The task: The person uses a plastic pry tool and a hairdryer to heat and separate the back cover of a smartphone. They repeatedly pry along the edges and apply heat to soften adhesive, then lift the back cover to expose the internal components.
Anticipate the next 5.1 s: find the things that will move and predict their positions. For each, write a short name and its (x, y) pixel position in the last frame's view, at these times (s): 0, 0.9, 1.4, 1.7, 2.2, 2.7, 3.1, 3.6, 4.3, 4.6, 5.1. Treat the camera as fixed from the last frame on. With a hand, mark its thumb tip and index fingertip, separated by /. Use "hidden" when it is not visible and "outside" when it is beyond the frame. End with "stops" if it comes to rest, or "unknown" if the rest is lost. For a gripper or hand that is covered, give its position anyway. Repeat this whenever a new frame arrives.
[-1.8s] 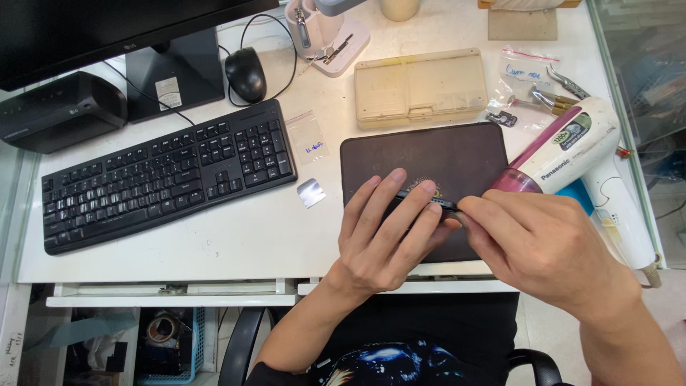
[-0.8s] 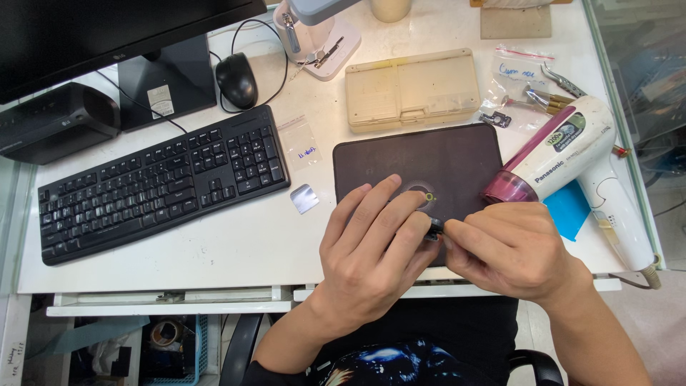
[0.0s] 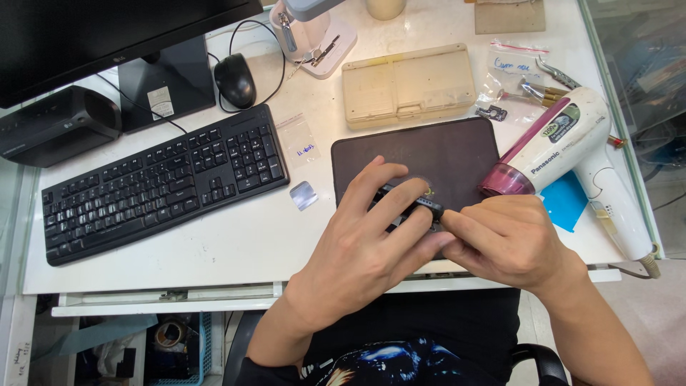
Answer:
dark blue smartphone: (416, 207) (417, 210) (416, 209) (415, 211) (413, 216) (411, 210) (412, 211) (414, 218) (409, 216) (411, 221) (414, 219)
left hand: (443, 243)/(422, 222) (434, 246)/(416, 230) (441, 241)/(415, 228) (437, 238)/(416, 225) (434, 245)/(410, 239) (431, 239)/(414, 233) (433, 238)/(411, 235) (424, 229)/(396, 228) (427, 226)/(405, 226) stops
right hand: (441, 230)/(448, 217) (439, 233)/(439, 222) (431, 238)/(443, 237) (430, 238)/(442, 239) (424, 246)/(438, 244) (423, 242)/(446, 248) (421, 246)/(435, 244) (426, 233)/(430, 232) (419, 238)/(435, 243) (419, 241)/(439, 250) (418, 242)/(438, 249)

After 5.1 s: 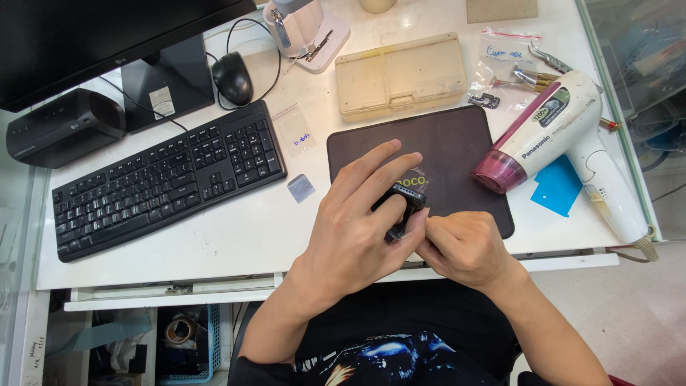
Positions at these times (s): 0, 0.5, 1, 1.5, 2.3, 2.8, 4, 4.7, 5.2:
dark blue smartphone: (404, 206) (403, 206) (408, 208) (395, 203) (432, 216) (367, 226) (313, 190) stops
flat black pry tool: hidden hidden (434, 224) hidden hidden (469, 212) (374, 199) (376, 204) (375, 198)
left hand: (419, 215)/(397, 216) (418, 215)/(396, 216) (418, 216)/(396, 211) (430, 200)/(357, 173) (468, 225)/(424, 196) (359, 253)/(295, 168) (314, 153)/(311, 139) (315, 161)/(309, 143) (316, 162)/(309, 143)
right hand: (412, 231)/(431, 237) (410, 236)/(432, 241) (437, 219)/(438, 219) (455, 214)/(447, 181) (453, 206)/(457, 177) (439, 216)/(421, 193) (357, 209)/(362, 206) (358, 212)/(363, 214) (356, 205)/(361, 210)

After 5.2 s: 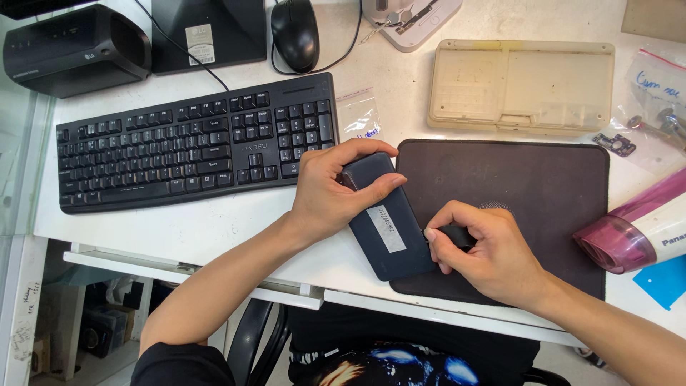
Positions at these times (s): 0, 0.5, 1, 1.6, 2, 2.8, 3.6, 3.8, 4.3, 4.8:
dark blue smartphone: (386, 219) (387, 219) (389, 221) (390, 223) (393, 225) (403, 229) (402, 224) (402, 225) (404, 228) (407, 233)
flat black pry tool: (457, 235) (456, 233) (457, 230) (456, 227) (458, 226) (482, 222) (474, 225) stops
left hand: (399, 183)/(394, 155) (396, 183)/(393, 158) (402, 184)/(398, 160) (402, 188)/(399, 163) (406, 186)/(403, 165) (405, 184)/(403, 163) (404, 179)/(400, 161) (403, 180)/(399, 161) (407, 183)/(403, 162) (417, 190)/(414, 173)
right hand: (430, 238)/(433, 242) (429, 236)/(431, 240) (431, 233)/(430, 239) (431, 226)/(431, 233) (436, 228)/(434, 234) (460, 223)/(461, 226) (446, 222)/(447, 225) (444, 227)/(446, 233) (438, 227)/(440, 236) (438, 228)/(440, 238)

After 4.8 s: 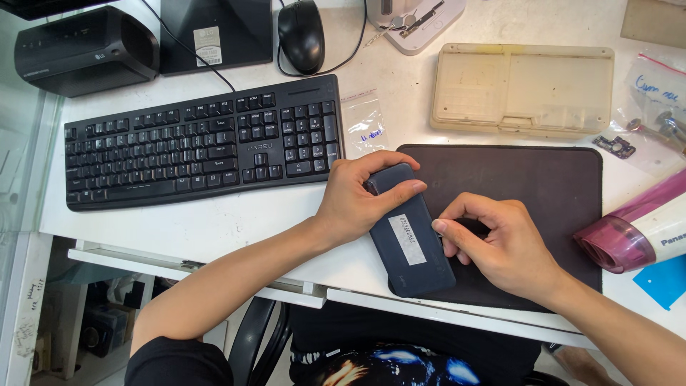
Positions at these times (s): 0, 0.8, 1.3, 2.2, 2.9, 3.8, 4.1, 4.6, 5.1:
dark blue smartphone: (408, 231) (410, 226) (410, 229) (412, 232) (416, 233) stops
flat black pry tool: (472, 226) (470, 214) (467, 214) (465, 209) (466, 204) (469, 204) (472, 198) (474, 207) (478, 213)
left hand: (419, 188)/(416, 171) (416, 178)/(414, 162) (417, 183)/(416, 169) (420, 188)/(419, 173) (422, 189)/(423, 175) (427, 196)/(429, 177) (423, 187)/(424, 169) stops
right hand: (440, 226)/(442, 236) (443, 219)/(444, 224) (441, 219)/(441, 225) (439, 212)/(439, 217) (441, 207)/(439, 210) (443, 207)/(441, 209) (445, 198)/(446, 203) (451, 204)/(450, 209) (451, 215)/(452, 220)

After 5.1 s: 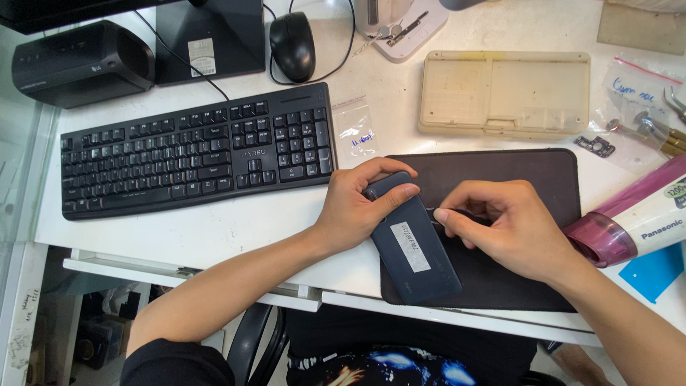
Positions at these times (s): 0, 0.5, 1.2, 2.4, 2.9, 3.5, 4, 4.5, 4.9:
dark blue smartphone: (411, 238) (409, 244) (407, 251) (414, 248) (453, 252) (477, 238) (468, 226) (476, 232) (488, 236)
flat black pry tool: (467, 216) (463, 217) (456, 219) (457, 204) (509, 226) (508, 263) (477, 272) (471, 275) (472, 278)
white and pink hairdryer: (641, 217) (641, 217) (641, 217) (641, 217) (641, 217) outside outside outside outside
left hand: (413, 193)/(412, 177) (414, 196)/(417, 184) (415, 199)/(420, 191) (419, 188)/(423, 184) (481, 236)/(486, 176) (438, 282)/(481, 225) (404, 248)/(463, 188) (427, 249)/(460, 207) (452, 229)/(480, 199)
right hand: (442, 218)/(442, 224) (429, 216)/(431, 226) (430, 217)/(432, 227) (628, 260)/(657, 236) outside outside outside outside outside

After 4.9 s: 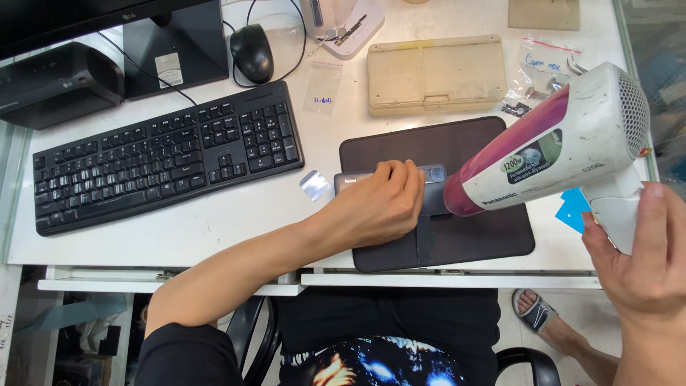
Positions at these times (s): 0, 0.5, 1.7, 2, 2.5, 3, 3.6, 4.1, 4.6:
dark blue smartphone: (424, 191) (420, 192) (414, 192) (413, 192) (417, 191) (390, 192) (376, 193) stops
white and pink hairdryer: (557, 148) (550, 147) (548, 145) (545, 144) (541, 145) (540, 147) (551, 139) (531, 144) (551, 141)
left hand: (400, 196)/(417, 164) (388, 218)/(401, 168) (392, 228)/(392, 176) (393, 227)/(394, 174) (378, 220)/(388, 175) (355, 226)/(354, 178) (448, 373)/(498, 362) outside/(375, 373) outside/(355, 375)
right hand: (590, 212)/(656, 185) (588, 211)/(648, 180) (586, 211)/(639, 178) (583, 210)/(638, 178) (583, 210)/(635, 178) (584, 210)/(634, 179) (587, 216)/(626, 182) (574, 211)/(610, 186) (586, 212)/(629, 181)

